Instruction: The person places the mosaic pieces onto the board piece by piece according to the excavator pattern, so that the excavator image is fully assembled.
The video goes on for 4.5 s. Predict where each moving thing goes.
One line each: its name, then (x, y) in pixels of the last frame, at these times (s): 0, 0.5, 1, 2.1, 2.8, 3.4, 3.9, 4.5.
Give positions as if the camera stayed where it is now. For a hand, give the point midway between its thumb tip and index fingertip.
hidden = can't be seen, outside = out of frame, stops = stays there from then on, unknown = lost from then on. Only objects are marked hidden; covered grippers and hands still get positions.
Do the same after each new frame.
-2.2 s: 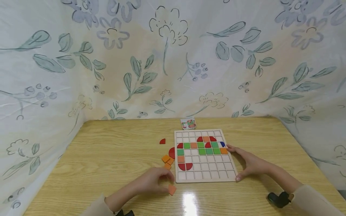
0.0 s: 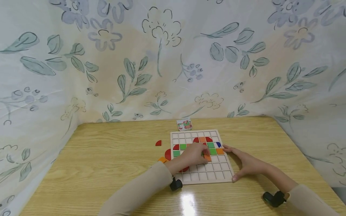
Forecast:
red quarter-circle tile: (158, 143) (158, 143) hidden (160, 142) (167, 143) (200, 158) stops
left hand: (210, 160) (211, 160) (182, 143) (163, 143) (171, 144) (203, 158) stops

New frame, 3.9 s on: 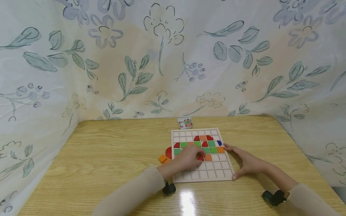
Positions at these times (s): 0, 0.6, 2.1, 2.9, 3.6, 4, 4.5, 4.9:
red quarter-circle tile: (169, 150) (169, 150) (168, 152) (161, 150) stops
left hand: (206, 160) (204, 161) (168, 152) (163, 150) stops

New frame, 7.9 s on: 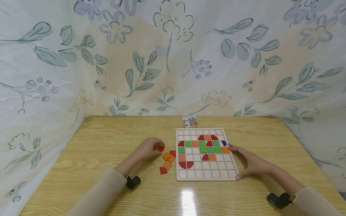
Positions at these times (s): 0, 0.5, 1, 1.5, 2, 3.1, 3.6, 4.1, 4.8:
red quarter-circle tile: (161, 148) (161, 149) (161, 149) (160, 150) (161, 149) (206, 164) stops
left hand: (164, 151) (164, 152) (164, 150) (165, 150) (166, 148) (211, 163) (211, 164) (198, 160) (169, 158)

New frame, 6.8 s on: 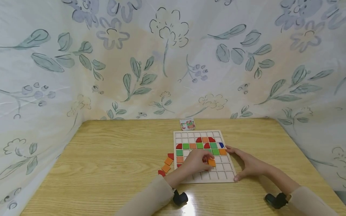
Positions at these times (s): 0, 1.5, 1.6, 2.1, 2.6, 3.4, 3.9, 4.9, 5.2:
orange square tile: (166, 168) (166, 168) (166, 168) (166, 168) (165, 167) (158, 161) (161, 158) (212, 158) (216, 158)
left hand: (215, 165) (201, 158) (194, 156) (167, 158) (170, 163) (161, 162) (163, 159) (215, 160) (219, 161)

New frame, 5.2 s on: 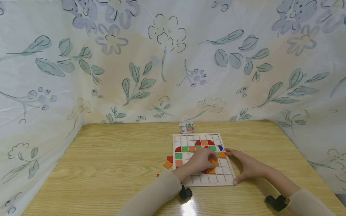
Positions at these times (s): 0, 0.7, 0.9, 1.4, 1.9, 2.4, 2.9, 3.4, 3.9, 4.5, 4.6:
orange square tile: (168, 164) (168, 164) (168, 164) (168, 164) (168, 164) (169, 167) (169, 167) (168, 168) (168, 167) (173, 163) (176, 163)
left hand: (218, 164) (220, 164) (220, 164) (212, 164) (178, 160) (172, 168) (172, 169) (171, 169) (170, 169) (177, 165) (179, 166)

